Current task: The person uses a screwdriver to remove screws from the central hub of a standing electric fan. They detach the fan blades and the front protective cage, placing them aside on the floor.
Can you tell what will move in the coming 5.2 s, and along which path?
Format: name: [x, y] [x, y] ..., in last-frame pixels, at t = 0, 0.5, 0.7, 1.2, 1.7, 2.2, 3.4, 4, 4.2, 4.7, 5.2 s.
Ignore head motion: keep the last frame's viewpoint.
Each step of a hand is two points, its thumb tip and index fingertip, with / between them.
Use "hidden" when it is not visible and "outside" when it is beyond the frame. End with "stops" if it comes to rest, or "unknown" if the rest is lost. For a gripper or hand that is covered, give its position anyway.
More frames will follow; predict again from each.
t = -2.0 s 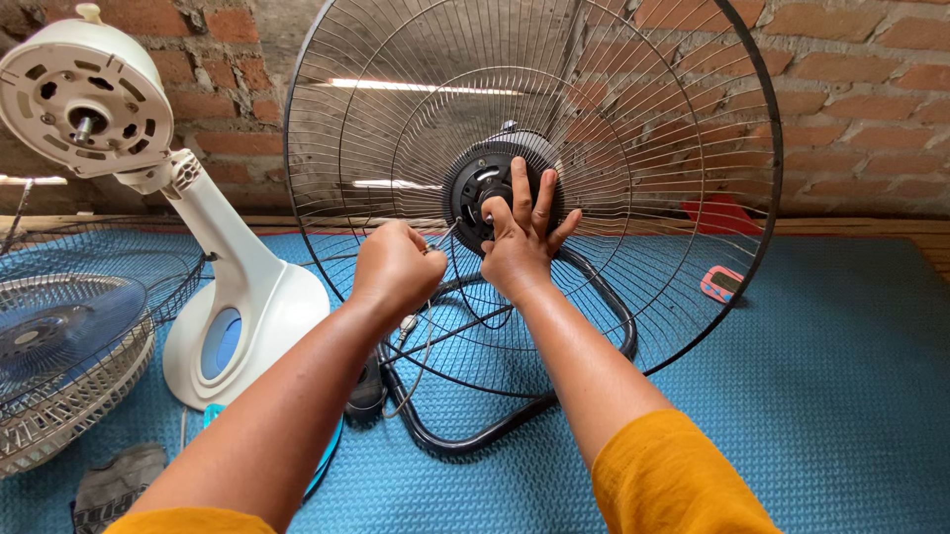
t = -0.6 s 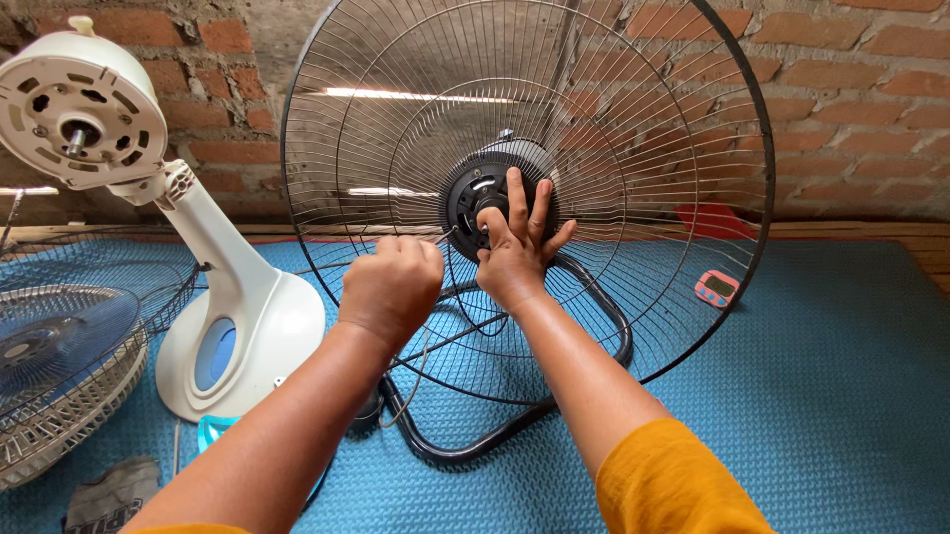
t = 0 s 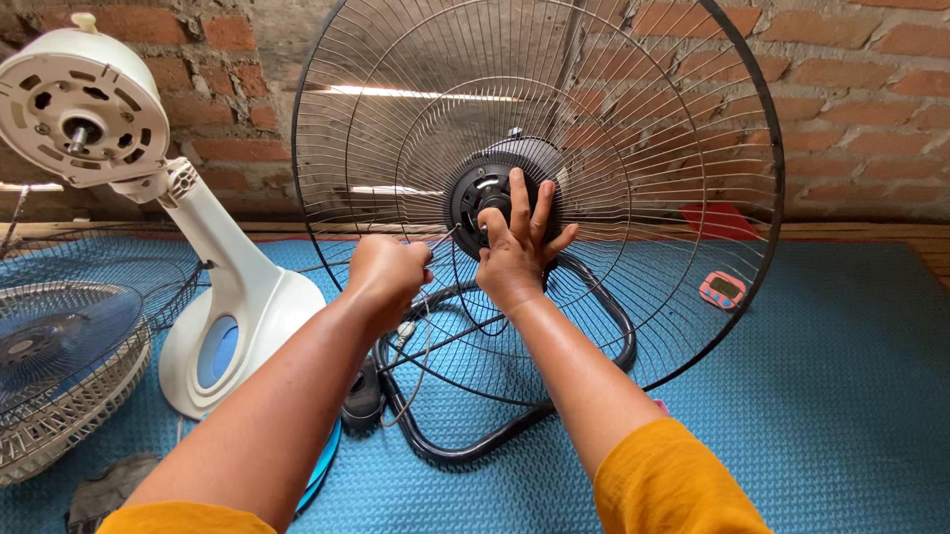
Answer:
left hand: [424, 252]/[423, 268] [427, 264]/[426, 266] [422, 255]/[416, 253] [421, 260]/[404, 248] [414, 251]/[403, 260] [421, 265]/[406, 249] [421, 262]/[396, 253] [427, 280]/[423, 283] [428, 280]/[428, 277] [418, 261]/[419, 268] [420, 272]/[419, 269]

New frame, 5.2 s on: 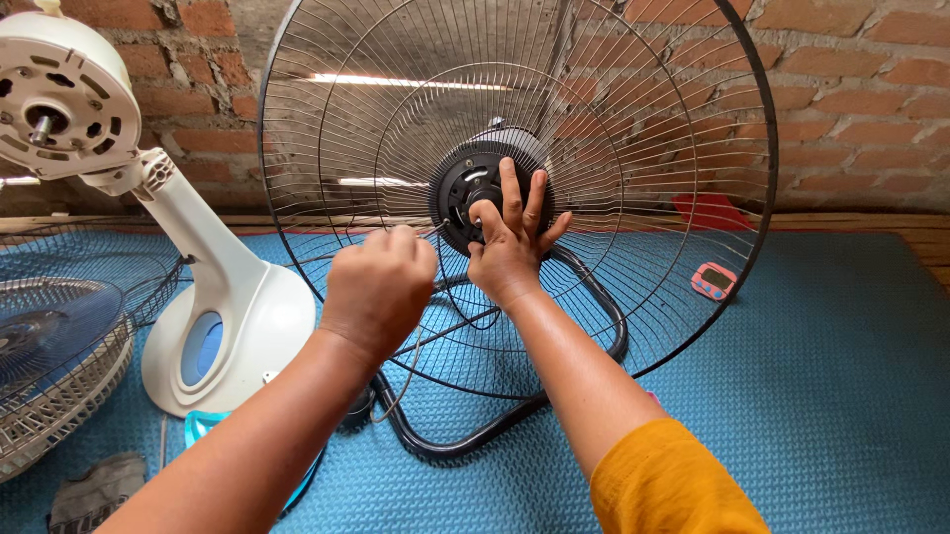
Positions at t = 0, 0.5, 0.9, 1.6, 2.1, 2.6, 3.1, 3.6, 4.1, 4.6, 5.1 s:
yellow and black screwdriver: [429, 236] [427, 239] [422, 252] [430, 237] [417, 248] [423, 242] [425, 239] [412, 253] [413, 249] [409, 249] [423, 252]
left hand: [408, 267]/[407, 265] [413, 263]/[413, 252] [412, 251]/[409, 247] [420, 277]/[418, 280] [402, 234]/[400, 249] [406, 260]/[405, 234] [404, 265]/[404, 262] [410, 266]/[386, 236] [403, 248]/[392, 249] [412, 256]/[393, 246] [424, 258]/[403, 241]

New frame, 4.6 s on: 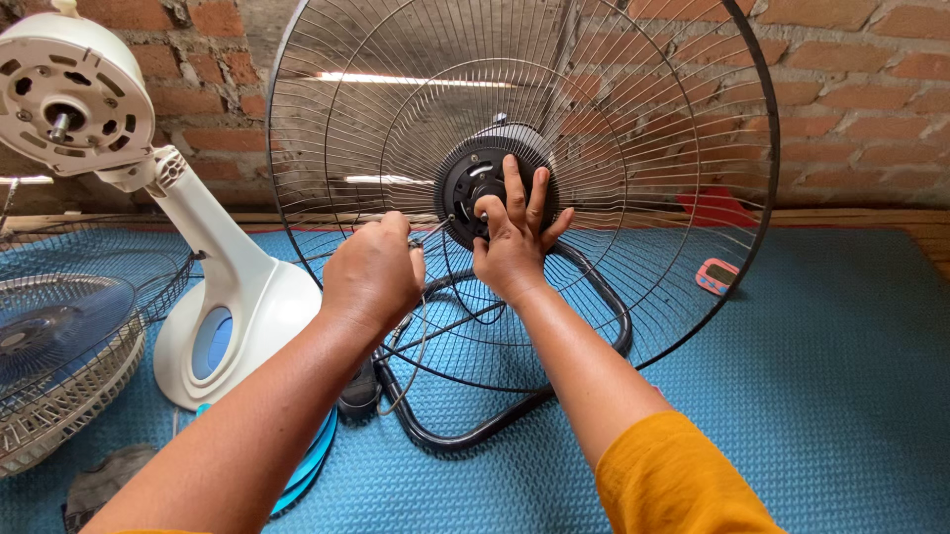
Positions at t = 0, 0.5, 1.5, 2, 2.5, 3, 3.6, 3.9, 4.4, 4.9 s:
yellow and black screwdriver: [414, 245] [428, 248] [404, 247] [391, 250] [385, 253] [390, 240] [601, 249] [680, 291] [671, 386] [661, 397]
left hand: [417, 252]/[398, 242] [429, 254]/[408, 237] [413, 260]/[389, 248] [401, 263]/[380, 250] [393, 265]/[372, 253] [400, 248]/[375, 237] [602, 264]/[583, 245] [671, 307]/[658, 288] [661, 392]/[656, 377] [651, 408]/[647, 391]
right hand: [478, 238]/[473, 218] [477, 231]/[467, 228] [466, 213]/[465, 230] [465, 216]/[462, 231] [458, 212]/[457, 212] [474, 209]/[473, 206] [679, 251]/[682, 243] [751, 305]/[757, 297] [703, 405]/[704, 405] [695, 416]/[693, 407]

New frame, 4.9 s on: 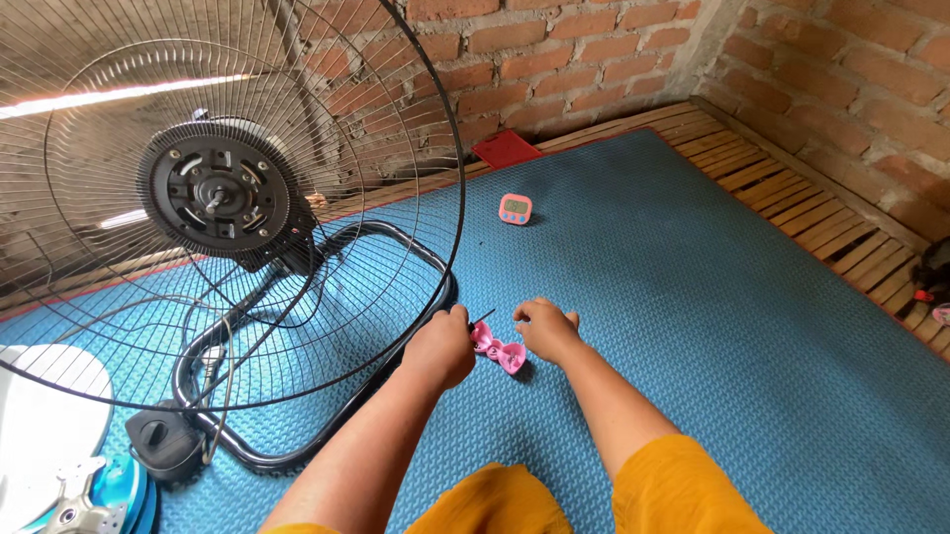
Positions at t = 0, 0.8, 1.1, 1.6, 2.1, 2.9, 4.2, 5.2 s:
yellow and black screwdriver: [471, 326] [307, 187] [184, 244] [151, 261] [126, 253] [107, 257] [77, 218] [81, 175]
left hand: [464, 340]/[459, 327] [300, 210]/[285, 186] [169, 260]/[160, 248] [141, 314]/[138, 287] [107, 292]/[113, 272] [104, 276]/[92, 273] [83, 234]/[65, 225] [59, 211]/[57, 215]
right hand: [519, 329]/[518, 322] [416, 157]/[428, 125] [329, 204]/[326, 167] [298, 237]/[274, 183] [299, 175]/[282, 81] [299, 195]/[302, 97] [225, 239]/[182, 188] [223, 238]/[169, 182]

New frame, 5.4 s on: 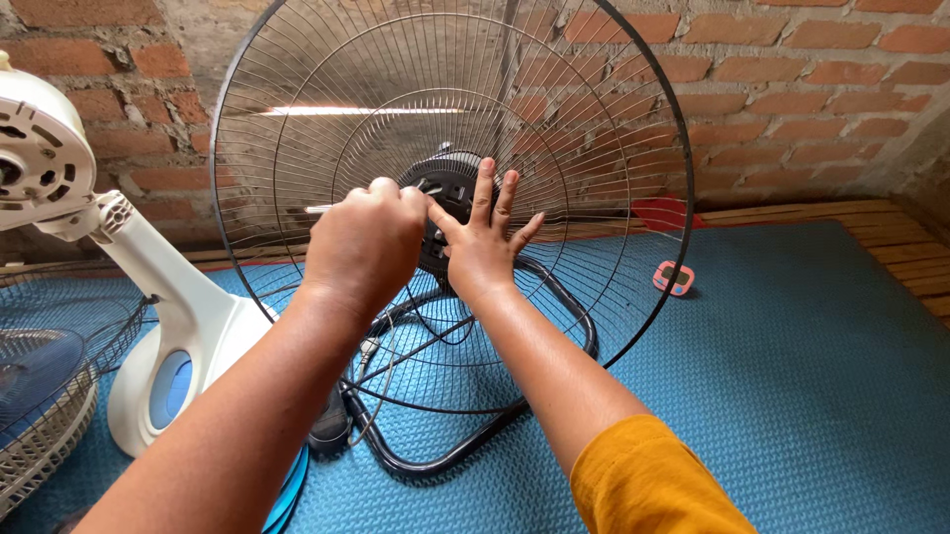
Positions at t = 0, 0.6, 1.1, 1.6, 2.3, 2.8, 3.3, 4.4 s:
yellow and black screwdriver: [419, 187] [385, 196] [406, 196] [393, 200] [392, 200] [410, 191] [405, 191] [402, 195]
left hand: [404, 217]/[398, 217] [379, 209]/[348, 179] [379, 223]/[374, 228] [385, 200]/[366, 209] [387, 204]/[370, 194] [385, 215]/[392, 214] [388, 190]/[374, 188] [382, 223]/[378, 216]
right hand: [445, 248]/[422, 203] [451, 249]/[422, 219] [459, 255]/[425, 235] [437, 244]/[419, 231] stops

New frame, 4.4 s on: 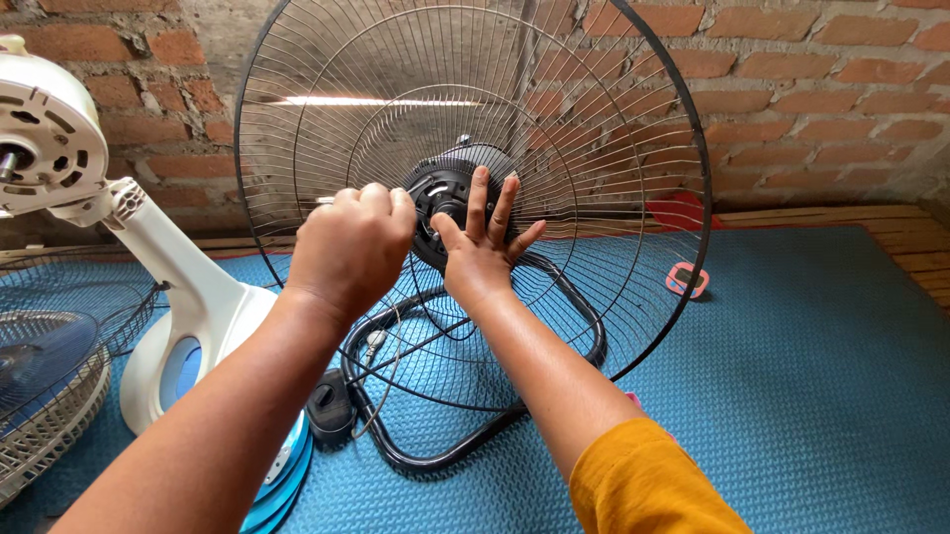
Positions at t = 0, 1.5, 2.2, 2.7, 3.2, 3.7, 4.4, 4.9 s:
yellow and black screwdriver: [411, 190] [195, 299] [140, 441] [128, 473] hidden hidden hidden hidden
large screwdriver with black, white and blue handle: hidden hidden outside [132, 514] [117, 462] [130, 382] [353, 274] [342, 248]
left hand: [391, 217]/[388, 210] [212, 311]/[207, 318] [173, 442]/[160, 453] [173, 529]/[127, 514] [154, 467]/[129, 450] [124, 360]/[139, 350] [390, 299]/[378, 265] [342, 281]/[346, 226]
right hand: [448, 238]/[430, 226] [386, 263]/[450, 216] [206, 462]/[184, 416] [191, 468]/[166, 428] [186, 432]/[161, 392] [262, 314]/[240, 294] [442, 224]/[478, 200] [442, 223]/[454, 214]

